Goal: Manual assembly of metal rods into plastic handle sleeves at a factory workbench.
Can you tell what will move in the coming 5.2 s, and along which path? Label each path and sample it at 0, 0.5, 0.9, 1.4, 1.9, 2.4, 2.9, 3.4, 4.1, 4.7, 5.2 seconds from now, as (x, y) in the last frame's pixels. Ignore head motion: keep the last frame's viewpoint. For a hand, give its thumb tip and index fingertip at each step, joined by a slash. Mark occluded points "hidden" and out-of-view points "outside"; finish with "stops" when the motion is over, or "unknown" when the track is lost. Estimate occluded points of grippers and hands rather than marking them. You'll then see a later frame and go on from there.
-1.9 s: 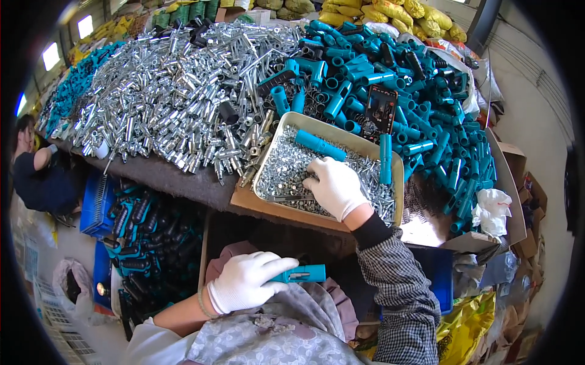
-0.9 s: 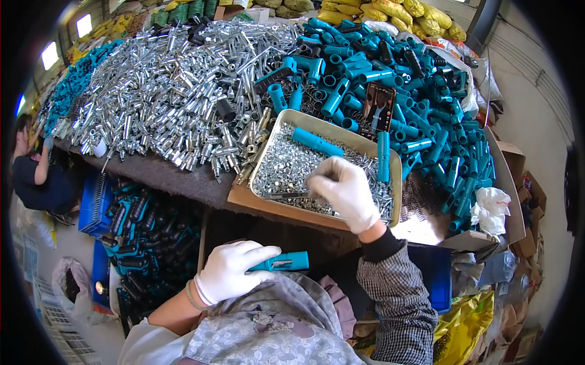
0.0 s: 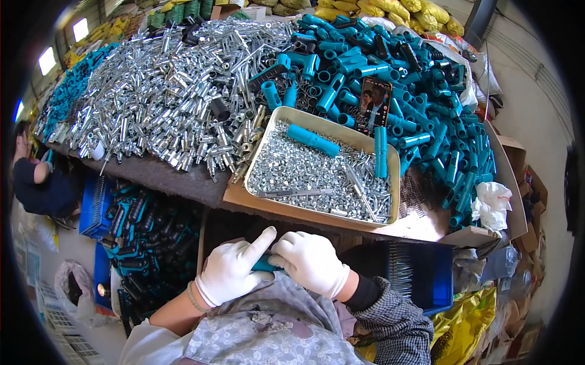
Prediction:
teal slotted sleeve with metal barrel: (268, 263) (264, 265) (279, 259) (281, 258) (271, 235) (272, 236) (281, 238) (241, 234) (246, 239) (293, 277) (294, 279)
black rubber grip sleeve: (219, 109) (219, 109) (219, 109) (219, 109) (219, 109) (219, 109) (219, 109) (219, 105) (290, 224) (328, 250) (321, 253)
left hand: (267, 274)/(271, 228) (275, 276)/(273, 239) (274, 276)/(272, 249) (276, 275)/(272, 250) (264, 254)/(266, 232) (264, 257)/(268, 233) (273, 260)/(280, 237) (224, 242)/(248, 237) (236, 248)/(254, 238) (287, 281)/(295, 271) (290, 276)/(299, 272)
right hand: (272, 262)/(278, 253) (284, 272)/(274, 254) (303, 180)/(307, 177) (299, 177)/(306, 173) (285, 237)/(288, 232) (278, 245)/(284, 242) (269, 247)/(279, 225) (226, 120)/(235, 113) (297, 238)/(302, 214) (340, 256)/(334, 229) (333, 259)/(323, 233)

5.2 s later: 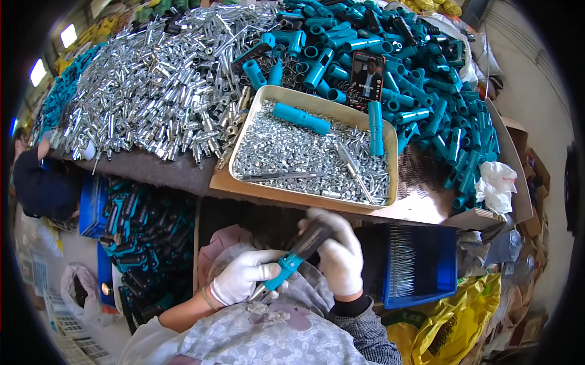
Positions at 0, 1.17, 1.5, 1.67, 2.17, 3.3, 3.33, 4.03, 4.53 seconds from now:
teal slotted sleeve with metal barrel: (286, 267) (281, 254) (253, 249) (250, 251) (232, 241) (252, 269) (254, 269) (244, 271) (225, 286)
black rubber grip sleeve: (311, 240) (300, 245) (276, 239) (271, 243) (251, 227) (273, 261) (276, 260) (267, 268) (255, 291)
teal and black pistol-grip handle: (255, 51) (255, 51) (255, 51) (255, 51) (257, 50) (357, 230) (357, 231) (331, 273) (316, 262)
dark coil spring: hidden (329, 238) (302, 235) (296, 231) (278, 220) (305, 249) (307, 249) hidden hidden
left hand: (281, 265)/(293, 259) (305, 267)/(299, 236) (280, 266)/(280, 225) (272, 267)/(274, 227) (261, 256)/(251, 214) (276, 281)/(275, 245) (278, 282)/(277, 246) (267, 288)/(269, 254) (245, 299)/(257, 287)
right hand: (326, 245)/(314, 217) (348, 232)/(346, 224) (304, 237)/(303, 230) (284, 228)/(282, 216) (250, 45)/(251, 42) (384, 212)/(356, 203) (385, 213)/(356, 204) (328, 255)/(304, 247) (296, 301)/(272, 295)

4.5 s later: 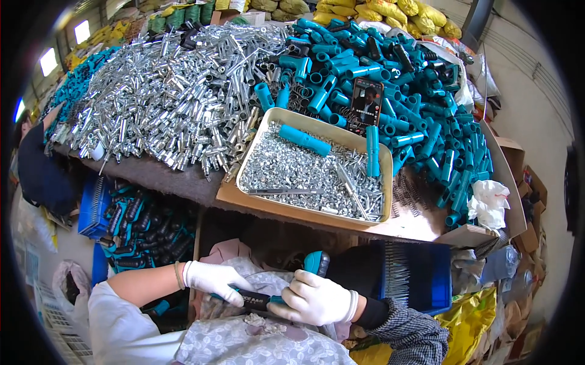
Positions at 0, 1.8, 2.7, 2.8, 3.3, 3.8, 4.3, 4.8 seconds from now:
teal slotted sleeve with metal barrel: (224, 294) (227, 241) (156, 207) (157, 208) (148, 205) (163, 214) (196, 230) (220, 237)
black rubber grip sleeve: (253, 299) (265, 265) (181, 226) (184, 227) (179, 221) (195, 231) (220, 253) (239, 264)
teal and black pistol-grip handle: (314, 274) (301, 294) (231, 259) (233, 259) (247, 239) (244, 255) (259, 286) (258, 298)
left hand: (243, 306)/(256, 297) (239, 258)/(262, 249) (135, 178)/(144, 167) (135, 180)/(143, 170) (129, 182)/(134, 173) (143, 187)/(148, 180) (176, 205)/(186, 187) (222, 206)/(237, 196)
right hand: (294, 309)/(271, 303) (293, 285)/(273, 263) (264, 280)/(249, 255) (263, 286)/(244, 269) (278, 282)/(267, 257) (278, 270)/(262, 255) (253, 273)/(229, 286) (266, 271)/(239, 289)

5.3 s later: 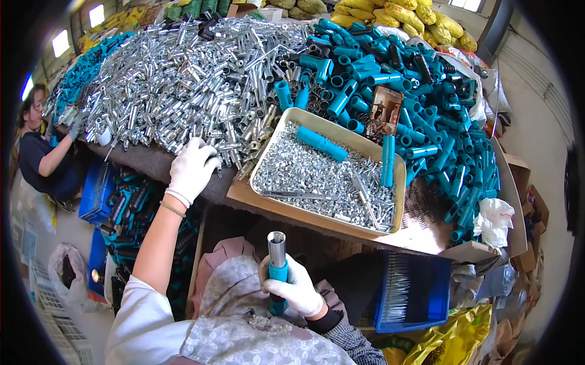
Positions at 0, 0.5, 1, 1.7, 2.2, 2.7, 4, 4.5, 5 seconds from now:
teal slotted sleeve with metal barrel: (278, 269) (285, 277) (283, 267) (282, 284) (279, 284) (282, 284) (293, 287) hidden hidden
black rubber grip sleeve: (278, 292) (283, 298) hidden hidden hidden hidden hidden (269, 282) (267, 275)
teal and black pistol-grip handle: (277, 308) (281, 312) (334, 288) (332, 291) (339, 291) (337, 290) hidden (284, 272) (280, 270)
left hand: (216, 162)/(212, 154) (216, 170)/(214, 161) (238, 233)/(239, 225) (251, 282)/(258, 258) (242, 272)/(245, 260) (245, 281)/(256, 277) (266, 303)/(273, 258) (267, 292)/(275, 268) (269, 285)/(271, 268)
right hand: (265, 284)/(263, 266) (284, 281)/(267, 268) (271, 275)/(275, 245) (269, 292)/(265, 275) (266, 288)/(267, 272) (268, 290)/(267, 274) (303, 286)/(289, 279) (281, 250)/(281, 248) (276, 253)/(277, 252)

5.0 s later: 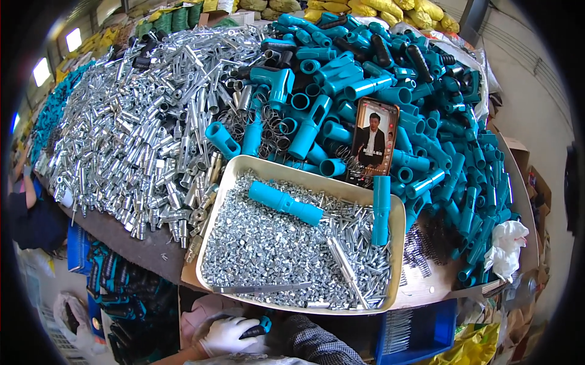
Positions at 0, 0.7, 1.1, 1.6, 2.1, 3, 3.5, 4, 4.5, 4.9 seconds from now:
black rubber grip sleeve: (253, 330) (269, 309) (252, 310) (224, 311) (186, 308) hidden hidden hidden hidden hidden
teal and black pistol-grip handle: (266, 324) hidden hidden hidden (212, 304) hidden hidden hidden hidden hidden
steel rod with thick cylindrical end: (345, 267) (345, 267) (345, 267) (345, 267) (345, 267) (345, 267) (345, 267) (346, 257) (347, 249) (354, 251)
left hand: (257, 340)/(256, 322) (274, 320)/(266, 304) (267, 318)/(259, 308) (271, 317)/(267, 308) (198, 324)/(190, 293) (121, 253)/(110, 237) (143, 249)/(131, 230) (155, 287)/(153, 271) (151, 168)/(153, 157) (177, 113)/(182, 111)
right hand: (267, 288)/(268, 284) (266, 283)/(268, 276) (254, 297)/(258, 293) (258, 298)/(261, 291) (321, 279)/(313, 276) (294, 289)/(289, 291) (265, 303)/(264, 300) (317, 279)/(320, 276) (350, 260)/(360, 261) (354, 261)/(365, 260)

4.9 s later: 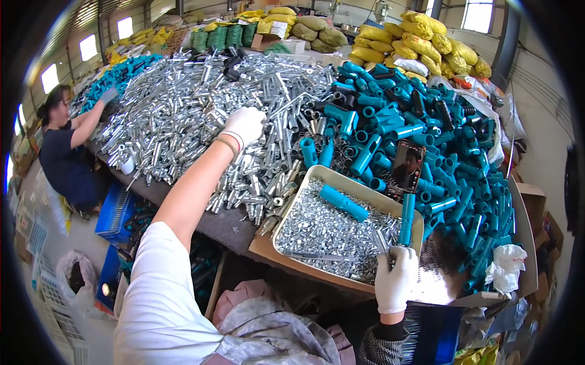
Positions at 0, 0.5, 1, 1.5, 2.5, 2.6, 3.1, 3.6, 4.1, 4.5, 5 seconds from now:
steel rod with thick cylindrical end: (384, 247) (390, 245) (389, 248) (320, 293) (300, 321) (299, 322) (304, 312) (288, 308) (285, 312) (297, 312) (314, 313)
hollow steel tube: hidden hidden (235, 160) (238, 208) (279, 315) (279, 317) (281, 314) (285, 308) (281, 312) (262, 284) (295, 297)
left hand: (259, 123)/(261, 123) (266, 124)/(265, 124) (230, 151)/(229, 149) (240, 216)/(236, 201) (287, 320)/(289, 308) (289, 325)/(290, 313) (293, 326)/(299, 304) (293, 319)/(301, 284) (290, 322)/(296, 289) (269, 292)/(274, 270) (286, 290)/(291, 278)
right hand: (383, 255)/(392, 254) (386, 255)/(396, 251) (386, 259)/(397, 254) (319, 306)/(325, 295) (315, 310)/(309, 308) (311, 310)/(307, 308) (321, 309)/(317, 302) (345, 288)/(346, 284) (396, 181)/(403, 175) (352, 284)/(360, 272) (328, 323)/(319, 312)

